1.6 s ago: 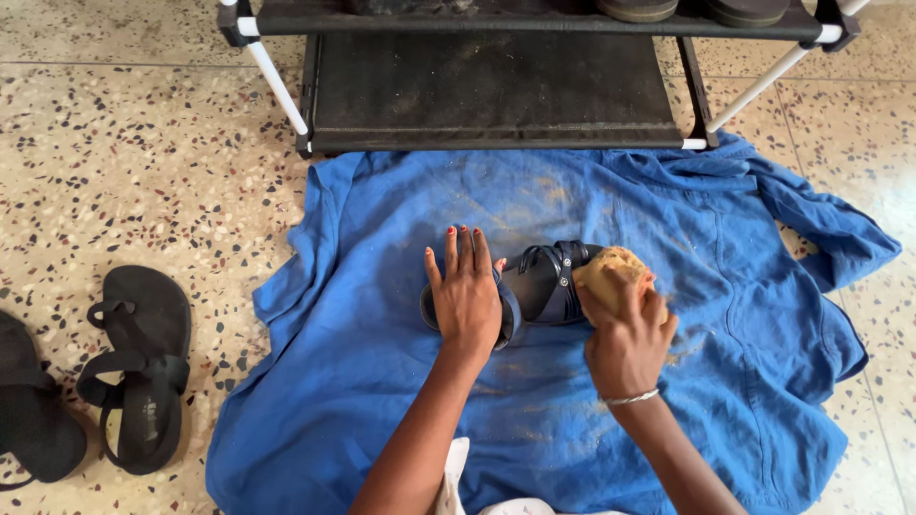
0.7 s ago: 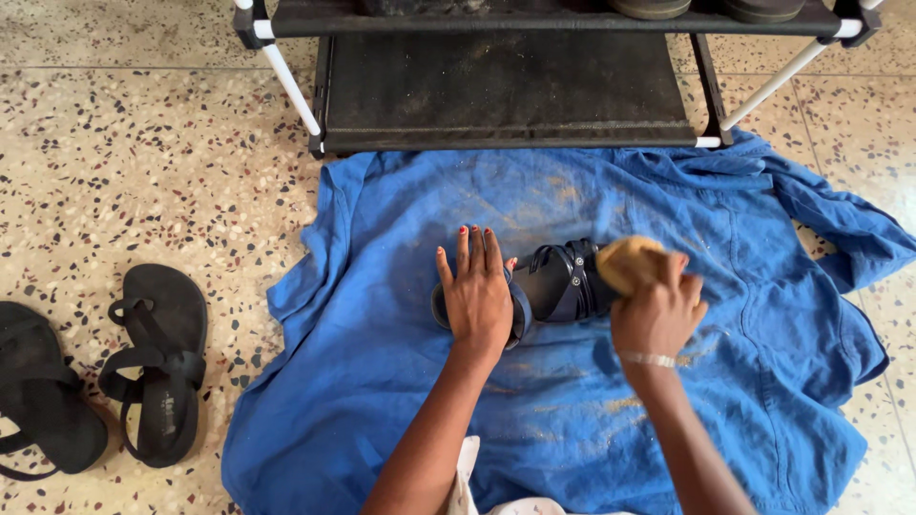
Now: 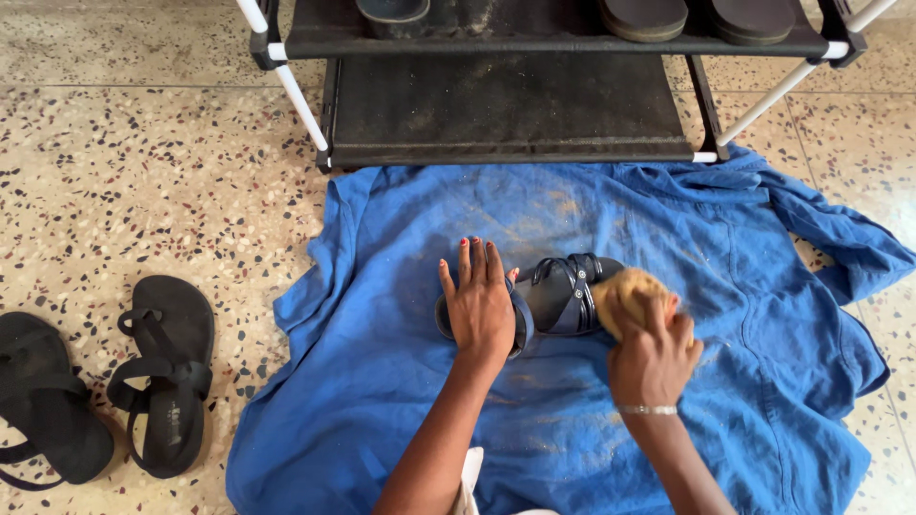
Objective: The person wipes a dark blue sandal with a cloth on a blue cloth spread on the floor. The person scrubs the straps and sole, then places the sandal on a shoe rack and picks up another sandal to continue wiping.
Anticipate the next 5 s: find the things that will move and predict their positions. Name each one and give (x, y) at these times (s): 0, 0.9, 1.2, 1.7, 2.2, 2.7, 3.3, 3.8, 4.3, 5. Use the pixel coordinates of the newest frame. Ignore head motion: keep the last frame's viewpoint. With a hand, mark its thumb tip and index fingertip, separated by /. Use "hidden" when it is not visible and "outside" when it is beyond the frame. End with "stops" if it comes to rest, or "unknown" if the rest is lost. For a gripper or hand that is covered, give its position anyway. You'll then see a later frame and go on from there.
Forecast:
dark blue strappy sandal: (541, 299) (531, 310) (526, 309) (523, 306) (558, 277) (532, 269) (523, 270) (530, 270) stops
tan wiping cloth: (630, 299) (560, 306) (554, 277) (550, 276) (600, 305) (631, 298) (569, 331) (536, 360) (533, 326) (518, 362)
left hand: (514, 271)/(487, 244) (481, 292)/(479, 246) (486, 289)/(487, 254) (482, 288)/(490, 257) (499, 300)/(496, 275) (545, 354)/(499, 270) (521, 266)/(519, 255) (524, 259)/(521, 254) (541, 293)/(532, 262) (527, 290)/(524, 261)
right hand: (627, 347)/(612, 298) (546, 353)/(529, 316) (539, 306)/(519, 275) (536, 313)/(524, 287) (615, 347)/(579, 321) (655, 332)/(626, 281) (584, 382)/(559, 338) (549, 400)/(526, 361) (534, 351)/(531, 309) (541, 390)/(508, 338)

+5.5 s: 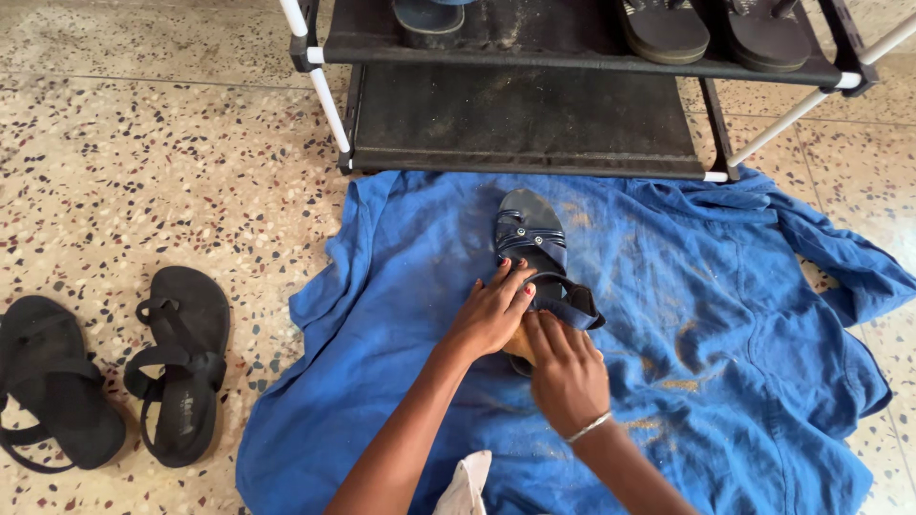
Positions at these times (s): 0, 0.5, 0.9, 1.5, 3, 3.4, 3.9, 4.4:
dark blue strappy sandal: (535, 279) (535, 279) (532, 275) (519, 263) (556, 277) (558, 280) (551, 273) (552, 272)
tan wiping cloth: (530, 340) (532, 365) (527, 370) (546, 284) (585, 317) (659, 314) (585, 289) (568, 273)
left hand: (528, 289)/(530, 271) (528, 292)/(527, 266) (528, 297)/(520, 261) (528, 324)/(499, 287) (521, 338)/(506, 286) (538, 334)/(512, 280) (532, 288)/(519, 260) (526, 283)/(524, 247)
right hand: (544, 359)/(532, 314) (537, 392)/(514, 335) (531, 406)/(506, 345) (569, 322)/(543, 274) (573, 351)/(560, 317) (658, 354)/(652, 299) (597, 332)/(580, 277) (596, 302)/(570, 260)

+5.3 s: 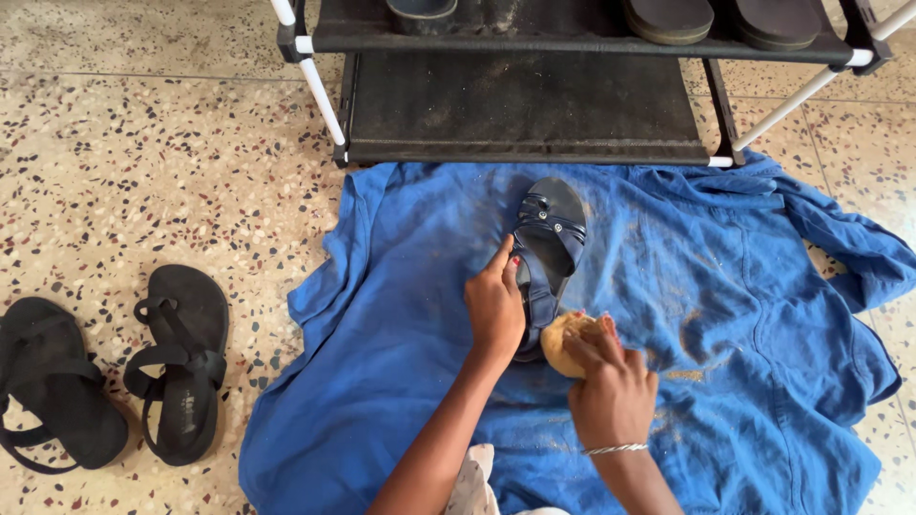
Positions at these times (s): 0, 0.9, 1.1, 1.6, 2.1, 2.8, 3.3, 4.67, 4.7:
dark blue strappy sandal: (544, 269) (546, 272) (551, 268) (546, 266) (538, 268) (509, 270) (510, 272) (526, 313) (528, 313)
tan wiping cloth: (575, 342) (580, 348) (596, 342) (606, 351) (579, 318) (610, 335) (573, 303) (601, 271) (600, 270)
left hand: (515, 260)/(511, 240) (522, 283)/(511, 246) (588, 308)/(560, 278) (556, 285)/(554, 291) (539, 284)/(549, 282) (510, 291)/(507, 281) (519, 240)/(536, 255) (560, 314)/(561, 305) (561, 315)/(561, 305)
right hand: (589, 381)/(568, 337) (585, 398)/(569, 351) (586, 394)/(579, 351) (610, 353)/(633, 320) (576, 348)/(557, 314) (627, 367)/(608, 312) (571, 342)/(547, 290) (609, 286)/(588, 257) (614, 284)/(593, 254)

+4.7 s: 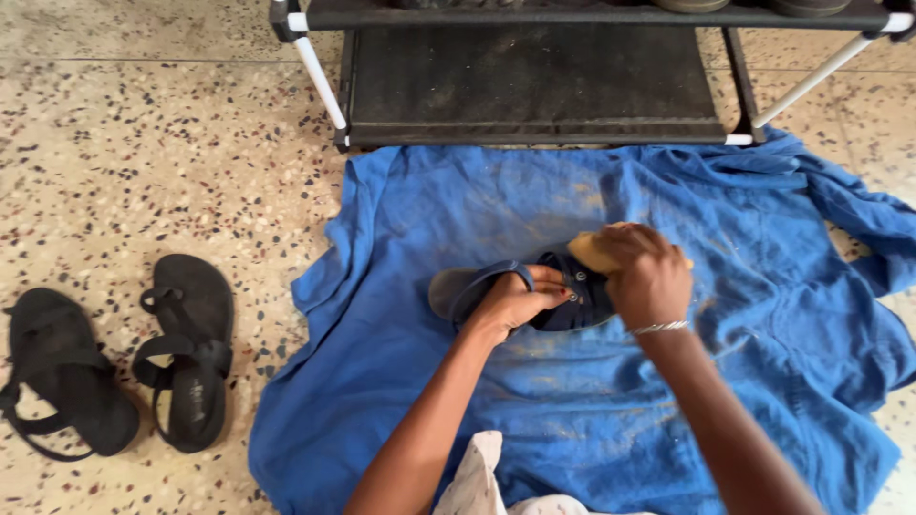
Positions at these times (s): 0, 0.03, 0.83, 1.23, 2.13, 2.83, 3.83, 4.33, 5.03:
dark blue strappy sandal: (532, 295) (534, 295) (520, 300) (531, 294) (536, 296) (538, 294) (557, 308) (563, 291) (569, 262)
tan wiping cloth: (610, 250) (609, 249) (597, 249) (652, 250) (633, 289) (644, 296) (576, 280) (596, 249) (583, 289)
left hand: (568, 296)/(568, 286) (569, 296)/(569, 286) (581, 301)/(560, 302) (573, 284)/(564, 290) (568, 278)/(553, 293) (568, 276)/(556, 291) (537, 308)/(547, 306) (575, 336)/(585, 342) (536, 340)/(515, 295)
right hand: (618, 266)/(596, 237) (624, 263)/(601, 233) (568, 277)/(547, 248) (649, 271)/(637, 222) (593, 306)/(587, 263) (625, 308)/(604, 269) (570, 308)/(561, 263) (601, 285)/(618, 243) (550, 311)/(553, 272)

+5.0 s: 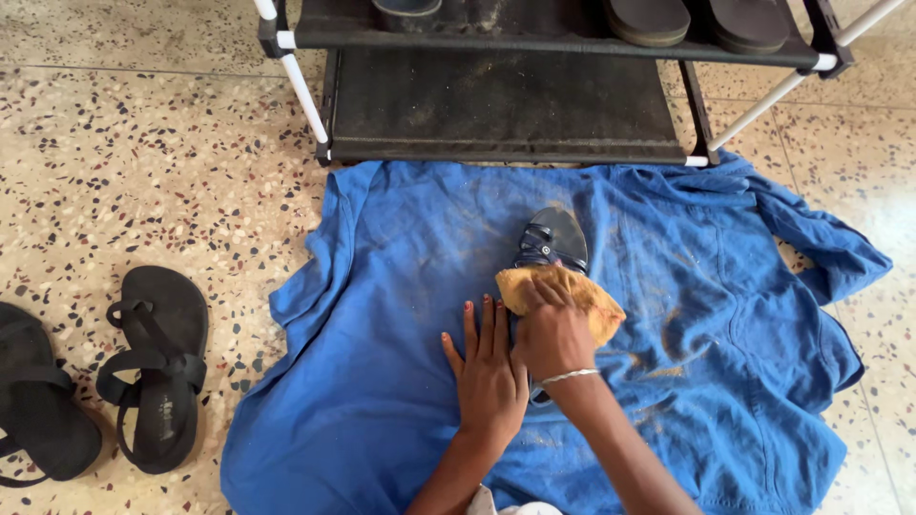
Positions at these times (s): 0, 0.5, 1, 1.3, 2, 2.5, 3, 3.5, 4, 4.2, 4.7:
dark blue strappy sandal: (548, 272) (559, 294) (546, 283) (555, 269) (553, 272) (552, 270) (552, 294) (559, 292) (566, 284) stops
tan wiping cloth: (561, 298) (556, 289) (590, 254) (561, 280) (576, 283) (556, 260) (601, 299) (595, 290) (647, 252) (609, 245) (666, 240)
left hand: (517, 347)/(497, 304) (519, 339)/(497, 302) (508, 282)/(498, 250) (528, 222)/(526, 212) (532, 229)/(532, 223) (522, 237)/(515, 210) (526, 252)/(517, 217) (532, 258)/(522, 217) (531, 256)/(521, 212) (531, 258)/(521, 214) (561, 273)/(558, 238)
right hand: (530, 320)/(533, 281) (555, 327)/(559, 288) (578, 281)/(588, 251) (535, 317)/(533, 275) (517, 304)/(553, 271) (510, 291)/(521, 247) (584, 317)/(589, 302) (603, 284)/(613, 287) (621, 269)/(629, 255) (614, 278)/(604, 260) (662, 275)/(653, 255)

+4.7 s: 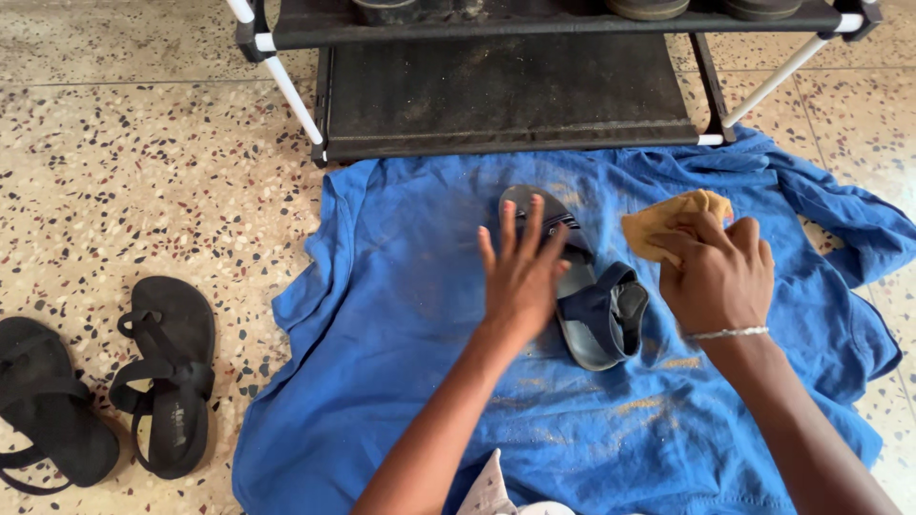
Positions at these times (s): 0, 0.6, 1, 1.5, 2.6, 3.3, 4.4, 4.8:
dark blue strappy sandal: (572, 279) (572, 279) (572, 270) (555, 267) (555, 264) (564, 264) (527, 285) (529, 283)
tan wiping cloth: (673, 226) (728, 268) (703, 279) (621, 330) (604, 317) (626, 346) (581, 233) (567, 272)
left hand: (566, 266)/(561, 230) (604, 315)/(569, 289) (613, 340)/(613, 307) (579, 284)/(563, 269) (568, 279)/(558, 264) (570, 283)/(554, 258) (508, 277)/(505, 261) (512, 278)/(484, 239)
right hand: (670, 263)/(659, 242) (719, 312)/(701, 273) (701, 330)/(684, 283) (622, 378)/(612, 333) (570, 343)/(572, 301) (601, 378)/(604, 328) (572, 282)/(563, 241) (578, 310)/(552, 274)

